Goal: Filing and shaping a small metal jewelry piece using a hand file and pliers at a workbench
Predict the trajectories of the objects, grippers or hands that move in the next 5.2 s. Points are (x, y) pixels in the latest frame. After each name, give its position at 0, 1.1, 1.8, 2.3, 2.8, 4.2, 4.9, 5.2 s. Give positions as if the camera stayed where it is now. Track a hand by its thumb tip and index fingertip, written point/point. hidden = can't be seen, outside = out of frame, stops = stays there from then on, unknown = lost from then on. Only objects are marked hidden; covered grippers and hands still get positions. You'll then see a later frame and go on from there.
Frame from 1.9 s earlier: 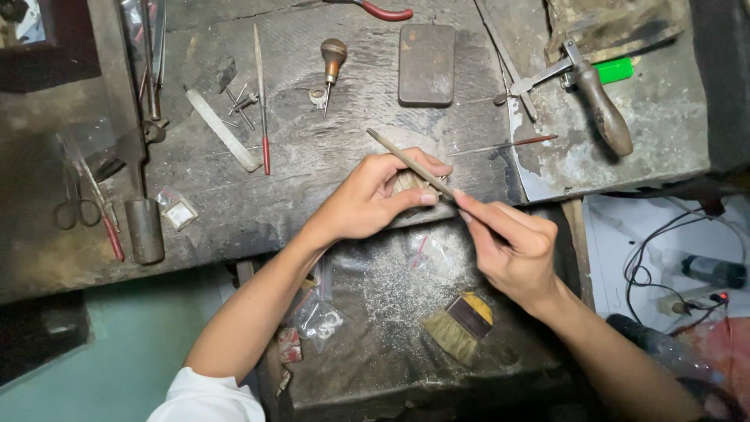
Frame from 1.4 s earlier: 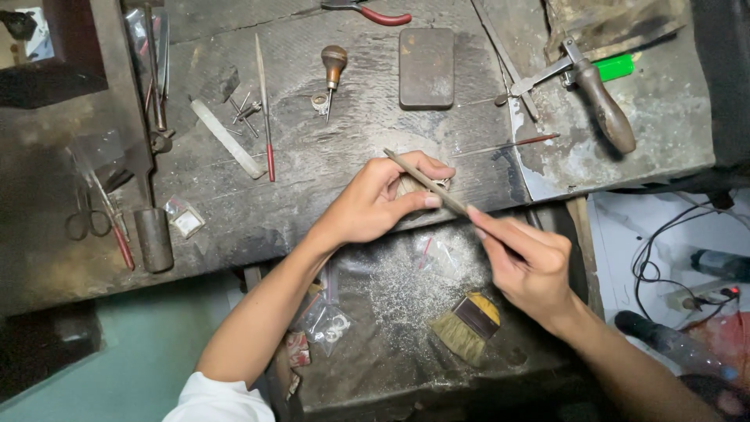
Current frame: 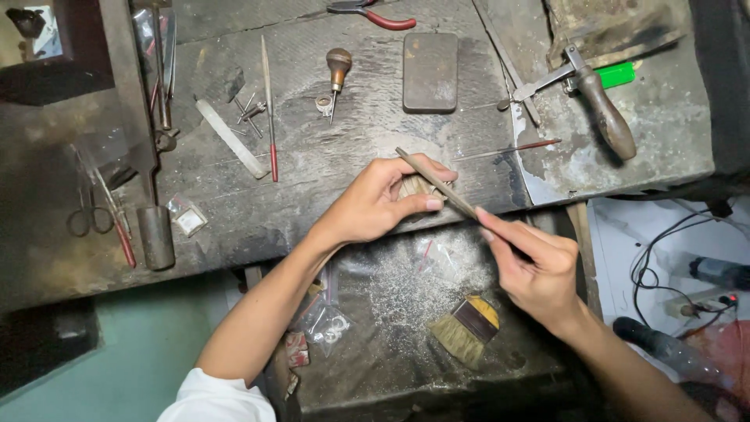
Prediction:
large metal hand file: (457, 200) (444, 186) (439, 183) (454, 204) (453, 198) (439, 185) stops
right hand: (488, 228)/(475, 219) (475, 216)/(464, 207) (480, 216)/(468, 209) (488, 232)/(476, 224) (486, 227)/(473, 218) (476, 216)/(463, 209) stops

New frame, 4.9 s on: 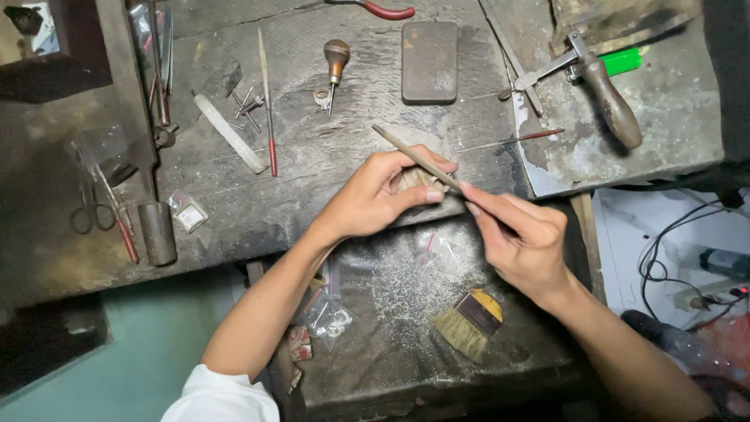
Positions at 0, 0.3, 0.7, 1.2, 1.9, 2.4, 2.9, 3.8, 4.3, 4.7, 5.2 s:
large metal hand file: (437, 173) (437, 173) (530, 228) (464, 230) (458, 222) (446, 198) (451, 205) (448, 207) (440, 185) (448, 205) (440, 180)
wide silver ring: (443, 183) (444, 183) (439, 190) stops
left hand: (442, 197)/(446, 176) (442, 196)/(447, 176) (448, 205)/(440, 175) (451, 197)/(419, 196) (434, 196)/(423, 190) (437, 196)/(428, 192) stops
right hand: (478, 207)/(465, 200) (476, 203)/(463, 194) (546, 286)/(548, 254) (473, 277)/(481, 247) (472, 257)/(471, 234) (472, 235)/(460, 212) (475, 238)/(465, 216) (474, 241)/(461, 218) (466, 226)/(454, 202) (471, 241)/(461, 216) (467, 220)/(455, 196)

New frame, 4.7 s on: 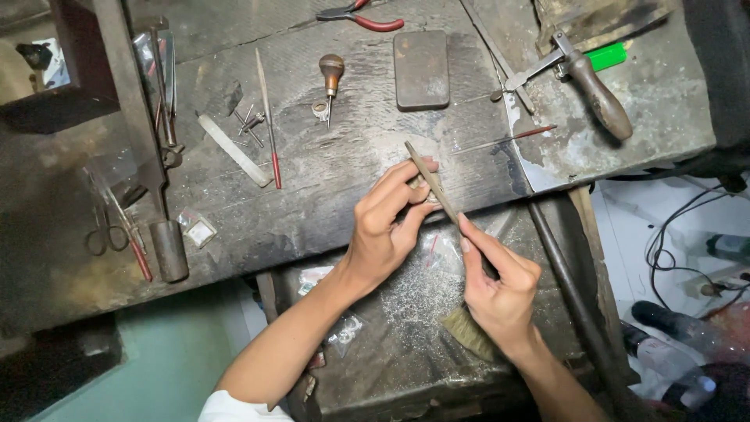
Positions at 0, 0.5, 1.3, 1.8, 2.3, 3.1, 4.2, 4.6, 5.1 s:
large metal hand file: (446, 206) (436, 183) (451, 210) (445, 199) (444, 194) (450, 208) (443, 193) stops
right hand: (472, 240)/(460, 216) (466, 220)/(452, 197) (474, 242)/(462, 220) (470, 233)/(459, 210) (467, 227)/(456, 205) (472, 240)/(461, 216) (468, 227)/(456, 205) stops

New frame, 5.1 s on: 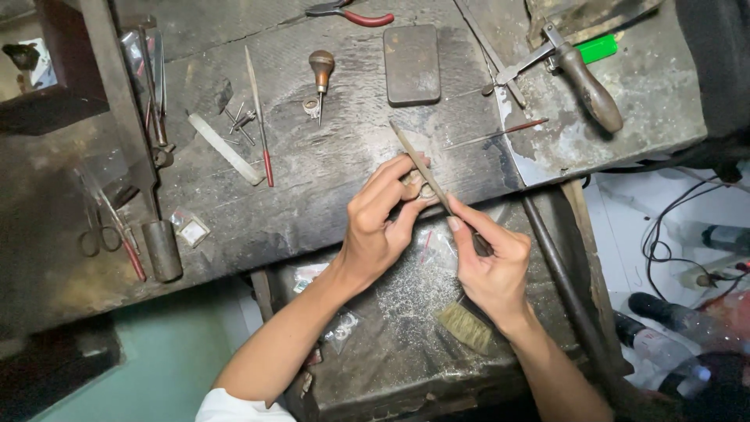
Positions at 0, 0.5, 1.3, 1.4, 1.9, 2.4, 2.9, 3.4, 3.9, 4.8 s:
large metal hand file: (434, 185) (432, 183) (429, 179) (424, 167) (449, 202) (439, 194) (494, 176) (530, 160) (496, 129) (501, 128)
wide silver ring: (428, 191) (428, 192) (426, 192) (427, 190) (427, 190) (427, 191) (427, 192) (413, 237) (375, 287) (405, 274)
yellow-handled flat brush: (470, 324) (470, 324) (470, 324) (470, 324) (470, 324) (470, 324) (470, 324) (470, 324) (470, 324) (479, 343)
left hand: (431, 193)/(416, 198) (430, 193)/(418, 198) (428, 192)/(418, 197) (430, 191)/(418, 196) (428, 194)/(417, 196) (431, 194)/(416, 199) (433, 197)/(416, 195) (418, 246)/(413, 229) (385, 302)/(376, 270) (401, 286)/(402, 262)
right hand: (457, 219)/(450, 197) (456, 220)/(447, 200) (456, 215)/(445, 193) (450, 204)/(441, 183) (476, 234)/(464, 211) (469, 226)/(455, 204) (513, 219)/(512, 197) (552, 188)/(551, 162) (508, 150)/(510, 123) (489, 361)/(490, 315)

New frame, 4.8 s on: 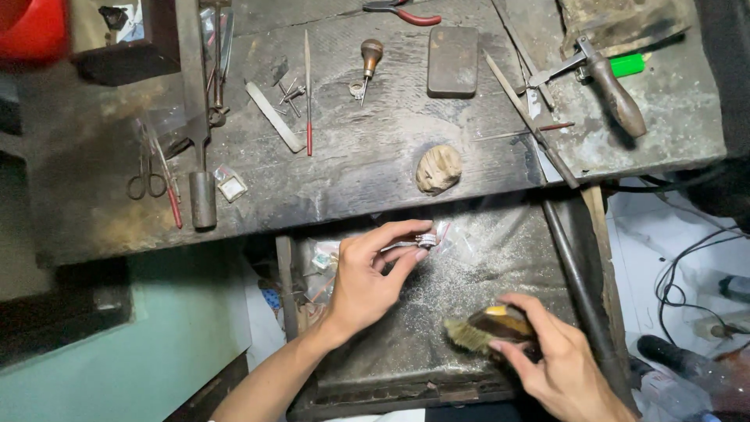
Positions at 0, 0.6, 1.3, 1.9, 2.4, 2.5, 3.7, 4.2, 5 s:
wide silver ring: (428, 240) hidden hidden (422, 242) (417, 240) (416, 240) hidden (407, 224) (410, 203)
yellow-handled flat brush: (487, 329) (449, 249) (433, 289) (480, 236) (470, 244) (471, 220) (450, 236) (548, 221) (451, 330)
left hand: (423, 251)/(426, 228) (413, 254)/(417, 229) (402, 247)/(433, 254) (426, 253)/(427, 231) (411, 245)/(424, 231) (416, 240)/(421, 233) (400, 231)/(396, 214) (412, 232)/(408, 209) (414, 208)/(398, 198)
right hand: (496, 346)/(502, 301) (481, 262)/(475, 232) (440, 299)/(446, 257) (481, 253)/(485, 229) (491, 265)/(495, 239) (487, 232)/(489, 230) (476, 244)/(473, 240) (533, 247)/(557, 230) (455, 330)/(475, 324)

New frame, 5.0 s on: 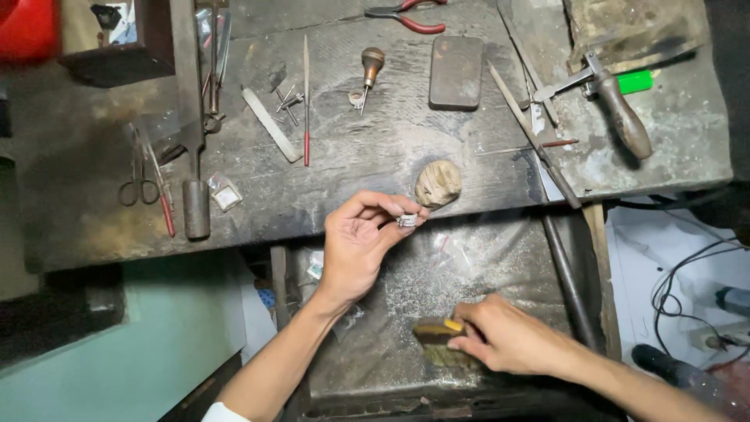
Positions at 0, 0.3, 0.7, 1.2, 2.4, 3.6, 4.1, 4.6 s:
wide silver ring: (407, 220) (420, 190) (437, 150) stops
yellow-handled flat brush: (446, 341) (442, 327) stops
left hand: (411, 226)/(395, 215) (424, 196)/(412, 179) (440, 161)/(435, 130) (445, 164)/(439, 133) (445, 166)/(439, 134) (441, 165)/(430, 121) (442, 167)/(437, 143) (442, 167)/(438, 145)
right hand: (450, 344)/(470, 338) (444, 304)/(457, 294) (429, 359)/(376, 345) (453, 158)/(451, 142) stops

